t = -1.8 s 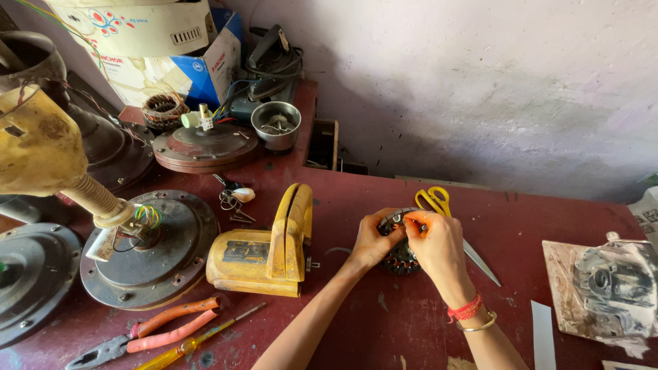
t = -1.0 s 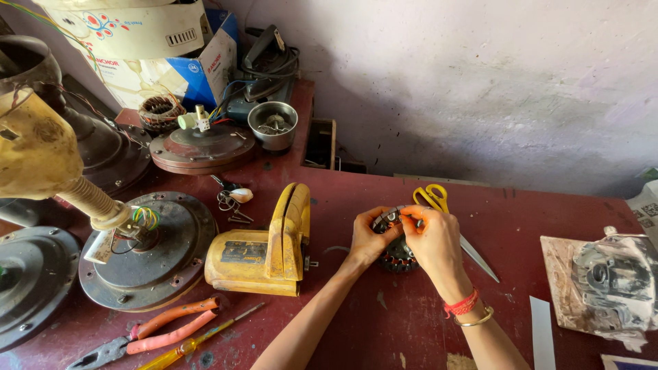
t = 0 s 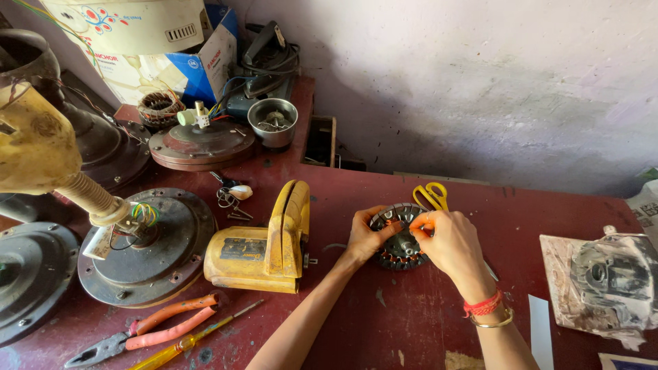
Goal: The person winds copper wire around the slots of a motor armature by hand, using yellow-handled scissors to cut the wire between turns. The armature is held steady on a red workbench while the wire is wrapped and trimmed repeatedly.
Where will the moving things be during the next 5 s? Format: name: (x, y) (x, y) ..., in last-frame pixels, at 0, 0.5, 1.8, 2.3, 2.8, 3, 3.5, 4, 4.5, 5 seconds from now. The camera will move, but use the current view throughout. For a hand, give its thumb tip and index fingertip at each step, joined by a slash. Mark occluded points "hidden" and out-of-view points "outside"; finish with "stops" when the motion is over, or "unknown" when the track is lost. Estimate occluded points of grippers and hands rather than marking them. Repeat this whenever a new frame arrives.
thin copper wire: hidden hidden (426, 232) (436, 199) (472, 194) (486, 189) (464, 199) (442, 209) (422, 217) (416, 207)
right hand: (414, 229)/(413, 224) (417, 238)/(417, 234) (431, 232)/(428, 247) (541, 190)/(464, 185) (643, 209)/(521, 181) (648, 200)/(554, 180) (488, 198)/(509, 154) (413, 230)/(415, 219) (425, 220)/(426, 216) (420, 209)/(427, 202)

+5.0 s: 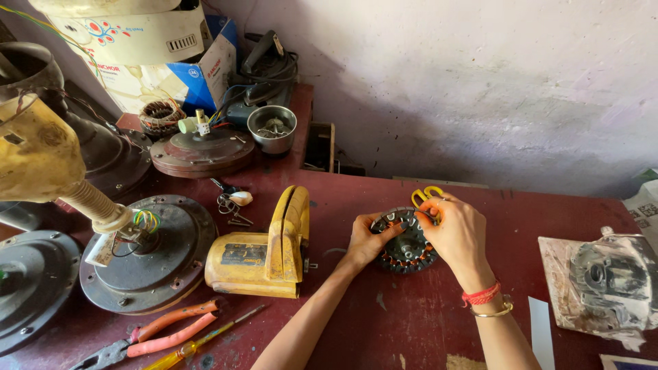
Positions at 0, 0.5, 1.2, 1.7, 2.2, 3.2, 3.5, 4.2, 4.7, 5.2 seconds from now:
left hand: (402, 228)/(402, 221) (402, 228)/(401, 221) (403, 228)/(401, 223) (403, 227)/(401, 219) (404, 228)/(400, 207) (405, 228)/(404, 216) (403, 231)/(402, 219) (402, 235)/(404, 219) (403, 234)/(403, 217) (405, 236)/(400, 215)
right hand: (419, 212)/(426, 205) (420, 203)/(424, 199) (413, 200)/(419, 198) (416, 212)/(408, 205) (409, 217)/(403, 204) (412, 225)/(406, 219) (419, 231)/(412, 227) (423, 240)/(414, 233) (426, 232)/(417, 224) (425, 232)/(416, 224)

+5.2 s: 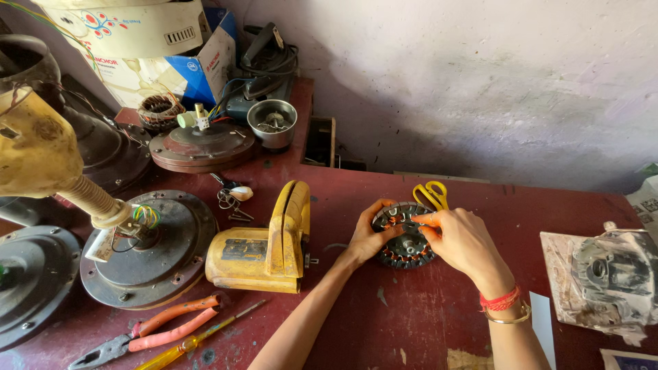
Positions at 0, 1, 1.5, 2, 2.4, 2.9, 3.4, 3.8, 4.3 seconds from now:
right hand: (425, 228)/(416, 220) (424, 225)/(416, 218) (410, 205)/(410, 200) (428, 190)/(431, 183) (423, 194)/(426, 189) (423, 197)/(423, 192) (422, 199)/(419, 191) (408, 202)/(408, 197) (408, 212)/(404, 205)

